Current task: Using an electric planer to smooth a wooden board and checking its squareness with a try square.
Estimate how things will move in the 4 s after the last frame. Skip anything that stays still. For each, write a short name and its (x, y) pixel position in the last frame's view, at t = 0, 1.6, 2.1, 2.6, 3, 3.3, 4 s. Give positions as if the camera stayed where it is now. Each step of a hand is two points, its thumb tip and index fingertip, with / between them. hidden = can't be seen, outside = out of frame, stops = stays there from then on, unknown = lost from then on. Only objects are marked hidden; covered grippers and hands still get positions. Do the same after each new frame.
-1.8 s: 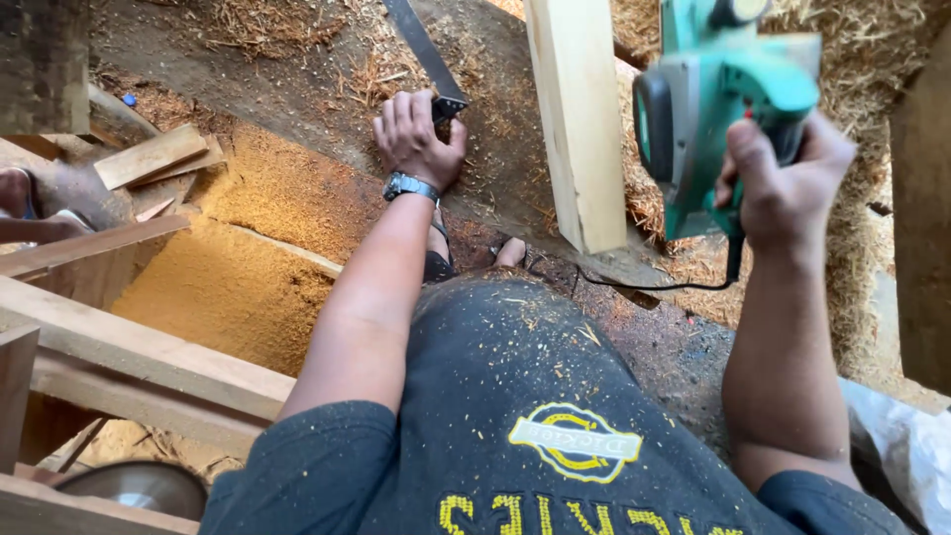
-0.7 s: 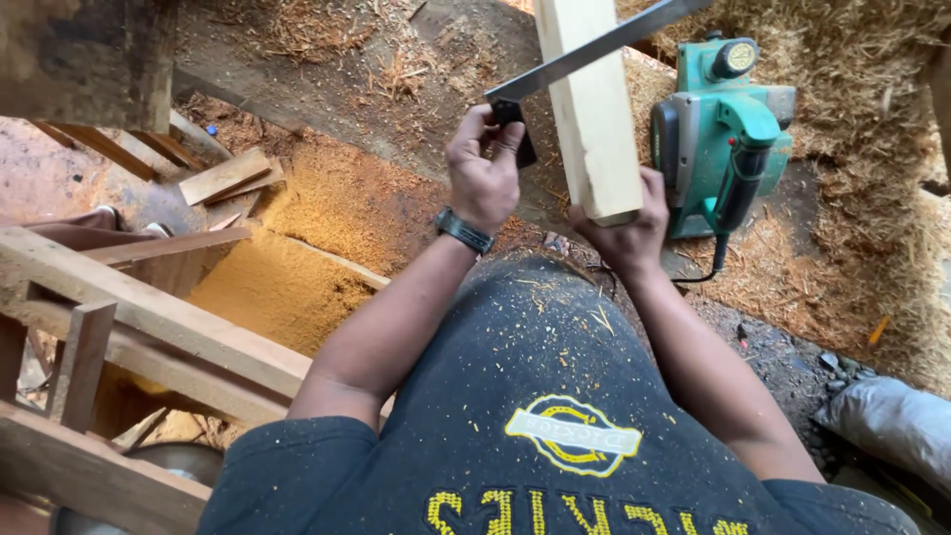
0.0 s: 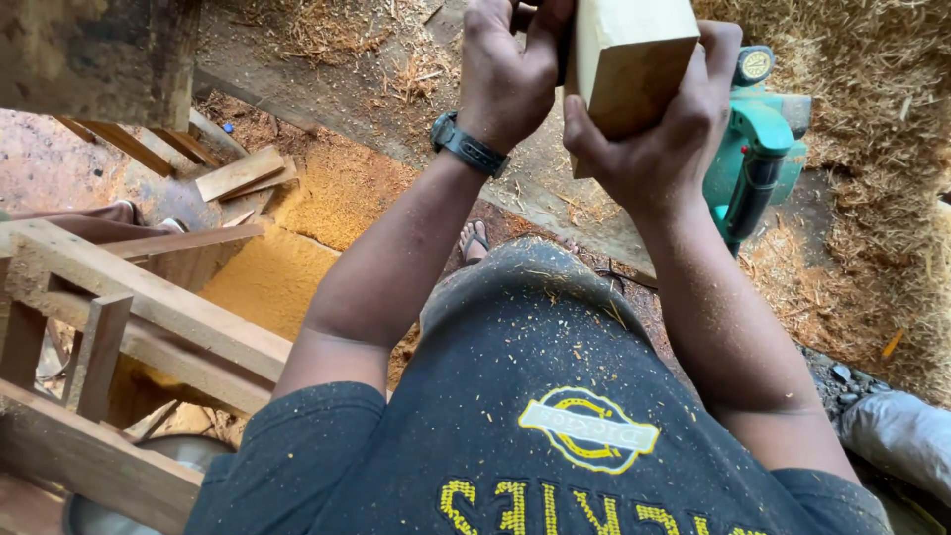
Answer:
green electric planer: (755, 141) (755, 141) (741, 142) (655, 243) (622, 206) (618, 188) (609, 140)
pale wooden board: (627, 45) (607, 34) (588, 68) stops
try square with black handle: (553, 30) hidden (461, 54) (469, 70) stops
right hand: (576, 98)/(653, 50) (588, 192)/(640, 151) (780, 156)/(745, 169) (703, 294)/(666, 290) (659, 256)/(632, 258) (655, 237)/(629, 241) (644, 174)/(619, 191)

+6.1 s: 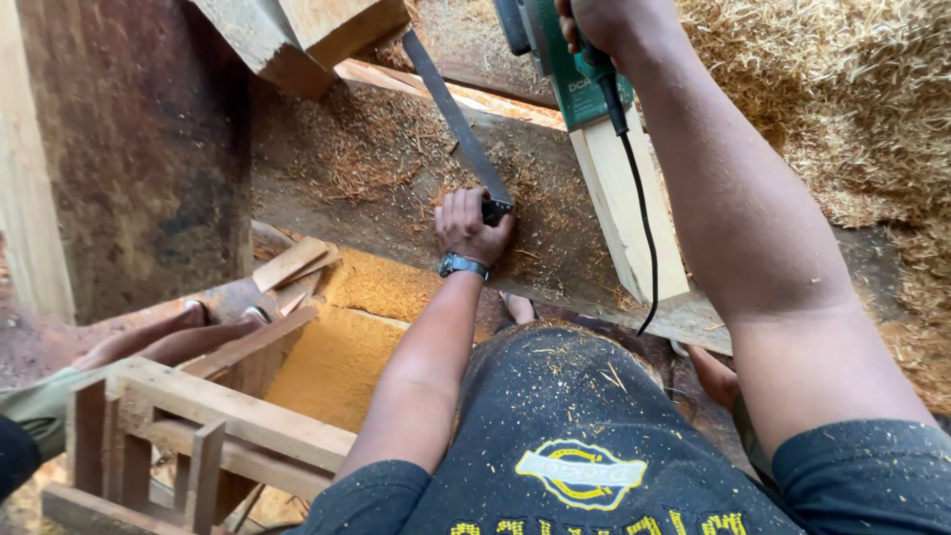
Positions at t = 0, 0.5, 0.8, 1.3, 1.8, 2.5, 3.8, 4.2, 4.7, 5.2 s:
green electric planer: hidden hidden hidden (745, 159) (725, 208) (735, 206) stops
pale wooden board: (624, 193) (624, 193) (624, 193) (624, 193) (624, 193) (624, 193) (625, 250) (635, 275) (621, 234) (640, 230)
try square with black handle: (467, 141) (462, 141) (460, 137) (470, 155) (469, 154) (474, 158) (507, 242) (542, 189) (556, 149) (555, 150)
left hand: (505, 218)/(483, 197) (500, 220)/(480, 197) (500, 219)/(479, 196) (505, 214)/(478, 199) (510, 211)/(478, 199) (507, 217)/(482, 196) (525, 264)/(512, 212) (557, 214)/(553, 194) (556, 174)/(556, 157) (561, 148)/(559, 127)

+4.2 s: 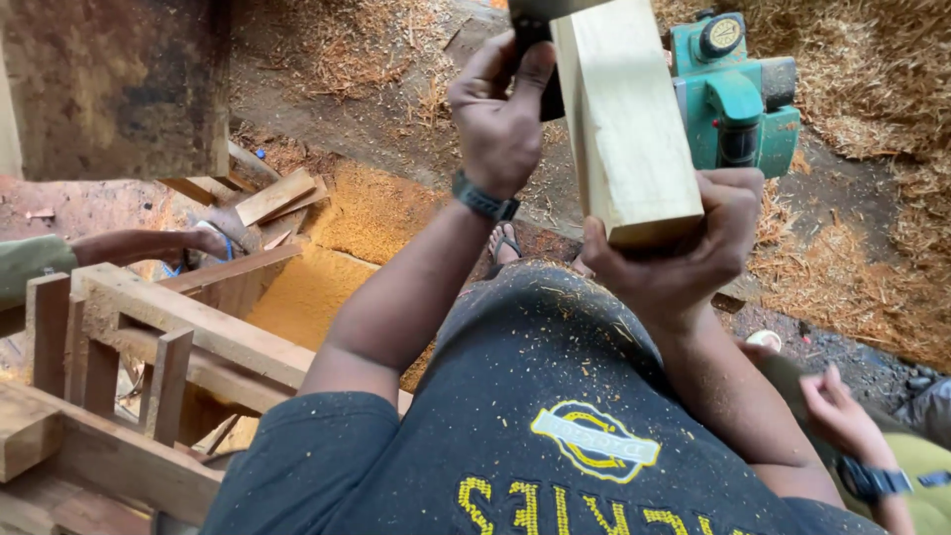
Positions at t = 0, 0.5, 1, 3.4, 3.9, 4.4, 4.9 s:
pale wooden board: (624, 119) (615, 86) (636, 58) (621, 44) (619, 45) (632, 45) (627, 81)
try square with black handle: (535, 22) (555, 2) outside hidden hidden outside (644, 59)
left hand: (549, 53)/(546, 33) (553, 31)/(555, 15) outside unknown
right hand: (592, 218)/(681, 201) (579, 175)/(653, 152) (584, 136)/(691, 130) (584, 168)/(682, 133) (582, 165)/(680, 133) (581, 154)/(690, 118) (585, 137)/(670, 128)

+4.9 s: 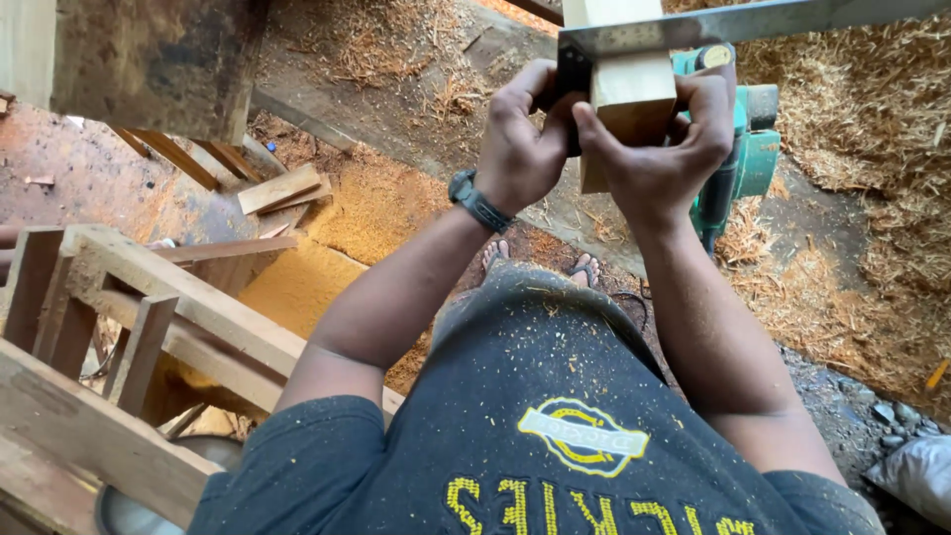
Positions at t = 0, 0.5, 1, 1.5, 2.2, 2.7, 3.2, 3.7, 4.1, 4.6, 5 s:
green electric planer: (747, 141) (747, 141) (747, 141) (747, 141) (747, 141) (747, 141) (708, 144) (653, 226) (637, 166) (628, 96) (602, 32)
pale wooden board: (624, 74) (640, 49) (610, 42) (610, 41) (583, 23) (586, 98) (602, 94) stops
try square with black handle: (639, 36) (582, 19) (401, 35) (346, 81) (409, 41) (428, 59) (471, 71) (482, 86) (483, 88) (481, 86) (478, 81)
left hand: (567, 106)/(583, 90) (574, 69)/(581, 73) (432, 11)/(418, 3) (377, 70)/(375, 62) (479, 53)/(457, 39) (482, 121)/(476, 108) (498, 133)/(479, 109) stops
right hand: (581, 101)/(658, 100) (586, 63)/(672, 76) outside (621, 4)/outside (579, 8)/(655, 24) (590, 228)/(639, 204) (753, 112)/(714, 143) (687, 239)/(650, 256) (649, 171)/(628, 199) (634, 60)/(618, 111) outside/(588, 5)

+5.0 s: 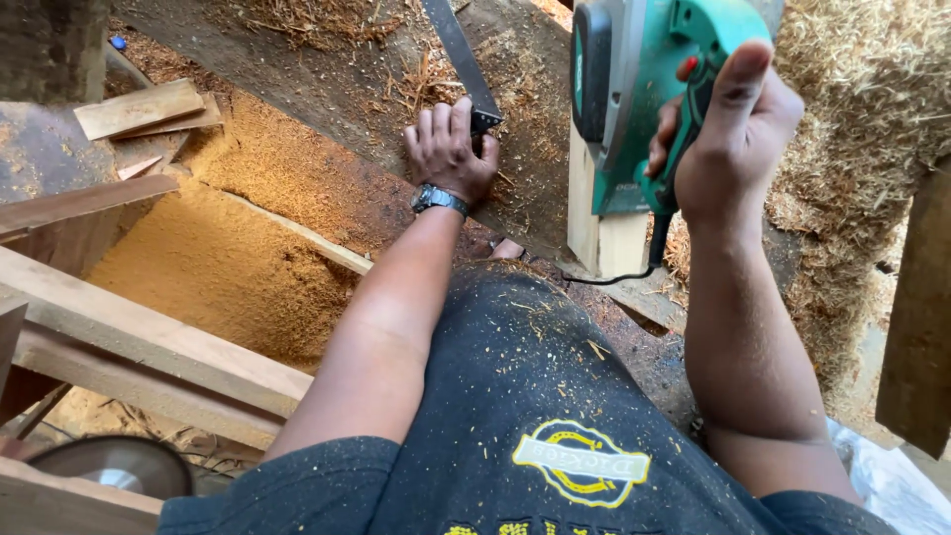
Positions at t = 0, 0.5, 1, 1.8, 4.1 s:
green electric planer: (654, 82) (643, 45) (657, 156) (641, 223) (652, 88)
try square with black handle: (462, 62) (460, 62) (471, 75) (475, 82) (466, 75)
right hand: (757, 59)/(674, 84) outside (766, 122)/(689, 122) (704, 271)/(660, 256) (768, 2)/(712, 87)

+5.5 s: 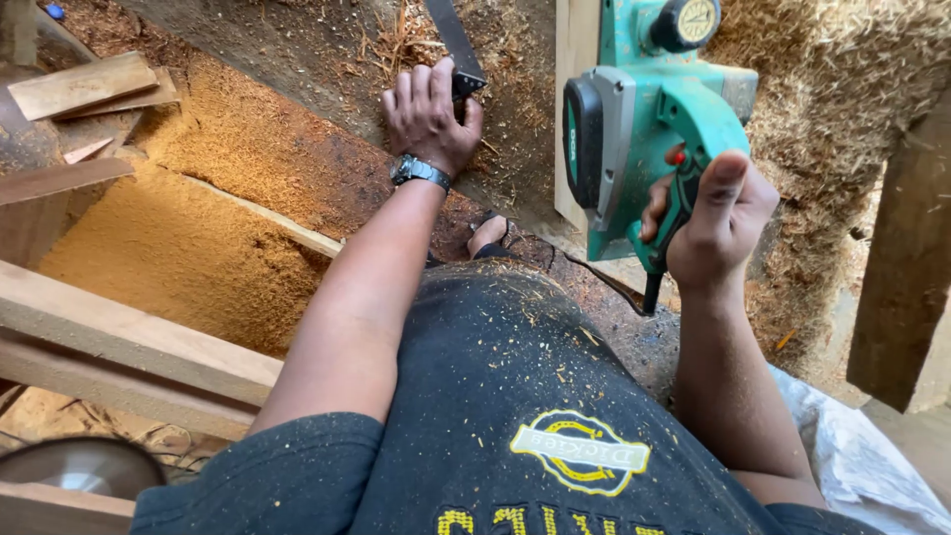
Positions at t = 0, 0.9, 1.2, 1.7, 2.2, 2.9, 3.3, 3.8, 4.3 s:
green electric planer: (654, 126) outside outside outside (752, 242) stops
pale wooden board: (575, 52) (575, 52) (575, 52) (575, 52) (575, 52) (575, 52) (616, 81) (713, 39) outside
try square with black handle: (455, 45) (445, 30) (443, 27) (441, 28) (445, 23) (478, 51) outside outside outside
left hand: (469, 101)/(446, 62) (467, 107)/(444, 68) (467, 106)/(444, 68) (466, 100)/(442, 64) (469, 109)/(452, 71) (509, 53)/(485, 44) outside outside outside
right hand: (734, 160)/(667, 169) outside outside outside (764, 255)/(767, 271) (661, 290)/(721, 257) (579, 216)/(636, 175) (631, 203)/(761, 130) (628, 156)/(745, 96)

